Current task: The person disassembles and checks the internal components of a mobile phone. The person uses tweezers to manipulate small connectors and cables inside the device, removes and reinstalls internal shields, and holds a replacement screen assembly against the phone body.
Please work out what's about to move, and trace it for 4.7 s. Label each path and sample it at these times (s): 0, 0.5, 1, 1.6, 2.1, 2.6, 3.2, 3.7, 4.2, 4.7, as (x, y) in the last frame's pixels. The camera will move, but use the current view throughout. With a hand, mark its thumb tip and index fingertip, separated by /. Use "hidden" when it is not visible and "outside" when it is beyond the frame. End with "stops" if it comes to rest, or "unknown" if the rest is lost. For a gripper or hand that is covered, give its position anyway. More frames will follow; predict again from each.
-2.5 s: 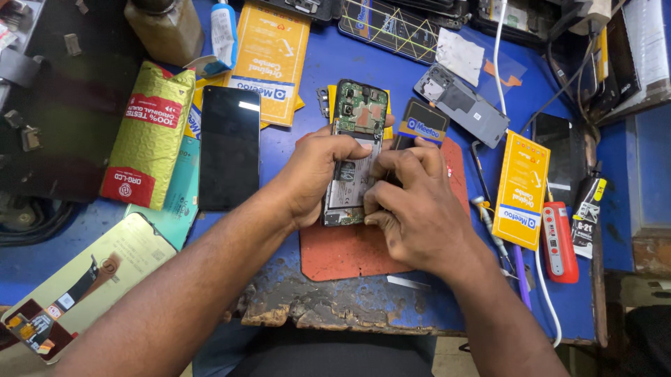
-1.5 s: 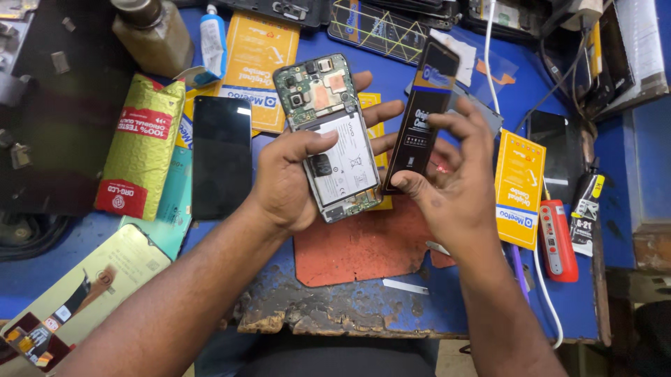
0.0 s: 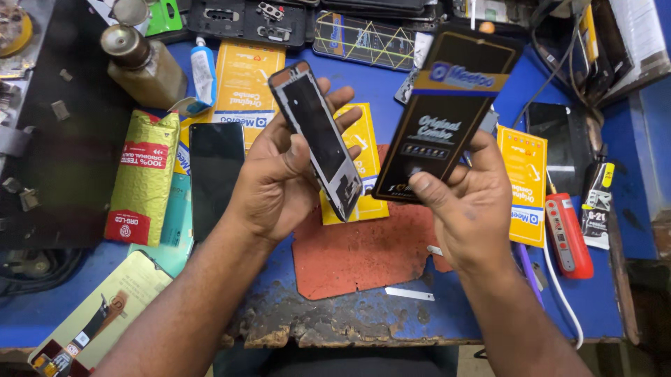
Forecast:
opened phone body with exposed battery and circuit board: (317, 139) (311, 132) (320, 140) (327, 151) (328, 154) (333, 153) (337, 156) (336, 155) (335, 158) (329, 161)
black Meetoo replacement screen with yellow backing: (438, 117) (407, 144) (401, 151) (387, 152) (384, 157) (398, 151) (395, 159) (391, 156) (380, 159) (371, 165)
left hand: (297, 141)/(320, 86) (297, 157)/(321, 80) (310, 158)/(328, 93) (323, 168)/(343, 117) (325, 168)/(351, 124) (324, 166)/(348, 108) (333, 171)/(352, 120) (335, 171)/(353, 119) (333, 171)/(359, 122) (329, 171)/(359, 124)
right hand: (416, 176)/(444, 133) (394, 204)/(418, 159) (392, 209)/(410, 160) (386, 206)/(397, 154) (386, 212)/(394, 155) (390, 207)/(403, 148) (384, 210)/(406, 148) (384, 210)/(402, 148) (379, 209)/(388, 145) (379, 212)/(383, 151)

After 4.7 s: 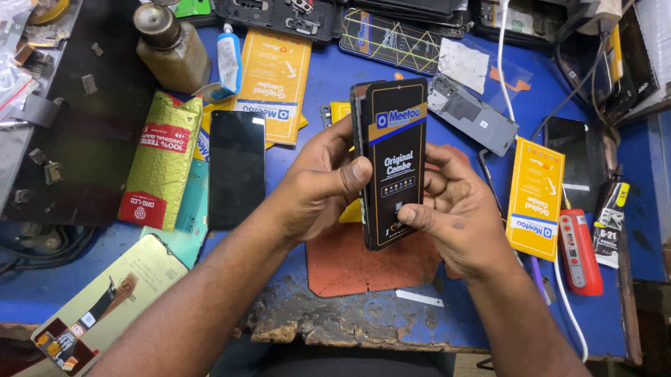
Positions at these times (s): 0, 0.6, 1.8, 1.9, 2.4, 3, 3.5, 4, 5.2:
opened phone body with exposed battery and circuit board: (361, 154) (362, 156) (396, 173) (390, 176) (346, 141) (360, 144) (366, 148) (372, 170) (372, 175)
long metal tweezers: hidden hidden hidden hidden (490, 285) (549, 284) (630, 279) (609, 306) (587, 336)
left hand: (365, 164)/(391, 119) (368, 166)/(389, 116) (374, 198)/(412, 104) (374, 206)/(411, 103) (331, 159)/(350, 90) (312, 135)/(339, 66) (314, 136)/(349, 65) (339, 189)/(352, 43) (340, 198)/(357, 49)
right hand: (402, 210)/(409, 149) (391, 206)/(423, 139) (490, 195)/(383, 168) (484, 196)/(378, 176) (643, 155)/(612, 155) (518, 281)/(521, 254) (517, 246)/(560, 238) (490, 263)/(549, 258) (476, 286)/(523, 284)

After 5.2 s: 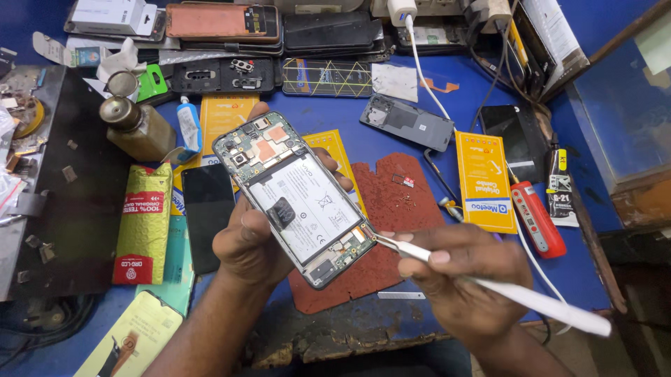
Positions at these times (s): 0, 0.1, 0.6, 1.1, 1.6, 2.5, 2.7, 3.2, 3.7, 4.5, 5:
long metal tweezers: (488, 283) (477, 299) (403, 302) (410, 299) (390, 315) (363, 331) (362, 327) (434, 314) (437, 308) (446, 303) (409, 319)
left hand: (254, 221)/(266, 106) (253, 223)/(271, 110) (225, 242)/(276, 116) (240, 211)/(277, 115) (299, 196)/(301, 138) (286, 199)/(296, 131) (285, 199)/(294, 132) (281, 195)/(280, 127) (280, 194)/(276, 129) (278, 197)/(275, 129) (277, 194)/(283, 140)
right hand: (407, 268)/(437, 254) (407, 279)/(433, 269) (383, 303)/(414, 315) (391, 303)/(426, 311) (372, 299)/(387, 307) (353, 324)/(358, 332) (348, 310)/(359, 326) (372, 290)/(408, 285) (372, 279)/(410, 268) (375, 284)/(409, 268) (353, 289)/(381, 285)

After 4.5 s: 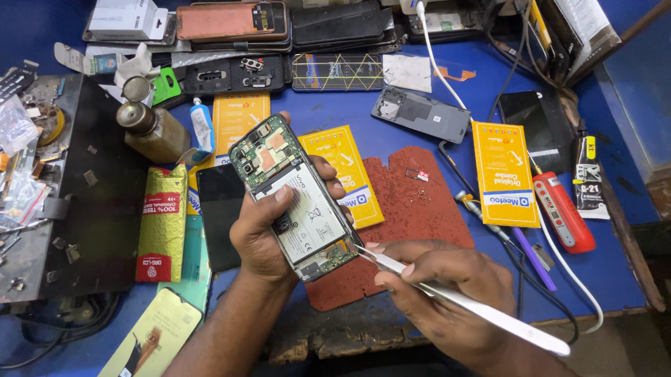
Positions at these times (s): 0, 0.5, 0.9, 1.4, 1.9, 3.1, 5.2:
opened phone body with exposed battery and circuit board: (295, 198) (294, 198) (292, 199) (299, 192) (290, 190) (283, 192) (267, 161)
long metal tweezers: (459, 299) (418, 315) (373, 302) (477, 281) (410, 223) (408, 209) (220, 285)
left hand: (286, 192)/(284, 124) (285, 189)/(292, 135) (281, 194)/(284, 121) (304, 198)/(285, 117) (305, 194)/(280, 123) (294, 184)/(291, 150) (272, 149)/(262, 119)
right hand: (385, 280)/(420, 263) (364, 284)/(390, 280) (362, 299)/(370, 299) (414, 253)/(441, 242) (376, 219)/(377, 206) (382, 215)/(382, 205) unknown

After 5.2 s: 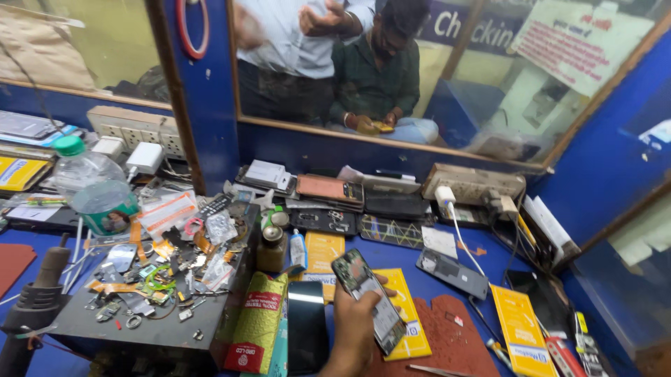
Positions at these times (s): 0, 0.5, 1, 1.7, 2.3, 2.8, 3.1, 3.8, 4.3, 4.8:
opened phone body with exposed battery and circuit board: (369, 301) (317, 284) (331, 290) (378, 307) (388, 317) (386, 324) (385, 325) (400, 330) (416, 340) (415, 341)
spare black Meetoo screen panel: hidden (455, 271) (397, 314) (392, 290) stops
left hand: (377, 292)/(369, 269) (330, 281)/(324, 261) (343, 286)/(338, 264) (387, 306)/(388, 262) (398, 309)/(396, 276) (402, 310)/(396, 287) (401, 309)/(401, 292) (413, 330)/(405, 291) (428, 341)/(415, 293) (429, 341)/(413, 295)

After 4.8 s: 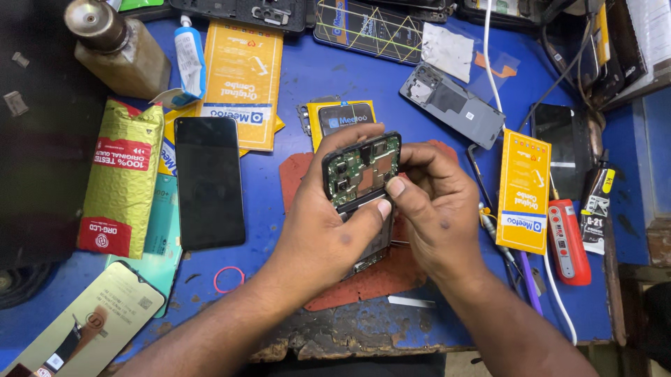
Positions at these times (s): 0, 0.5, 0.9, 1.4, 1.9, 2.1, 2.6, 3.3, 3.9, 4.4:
opened phone body with exposed battery and circuit board: (362, 201) (356, 201) (355, 202) (360, 192) (306, 156) (287, 150) (291, 151) (297, 141) (335, 129) (329, 128)
left hand: (383, 205)/(373, 132) (378, 198)/(359, 128) (379, 200)/(362, 132) (377, 201)/(366, 132) (324, 146)/(319, 99) (306, 139)/(293, 92) (313, 146)/(302, 93) (308, 142)/(313, 106) (346, 161)/(325, 92) (314, 161)/(279, 79)
right hand: (393, 183)/(392, 159) (393, 181)/(386, 153) (389, 181)/(383, 153) (384, 178)/(377, 152) (385, 181)/(364, 153) (377, 189)/(365, 169) (374, 193)/(376, 175) (375, 209)/(371, 160) (367, 217)/(386, 146) (363, 218)/(390, 143)

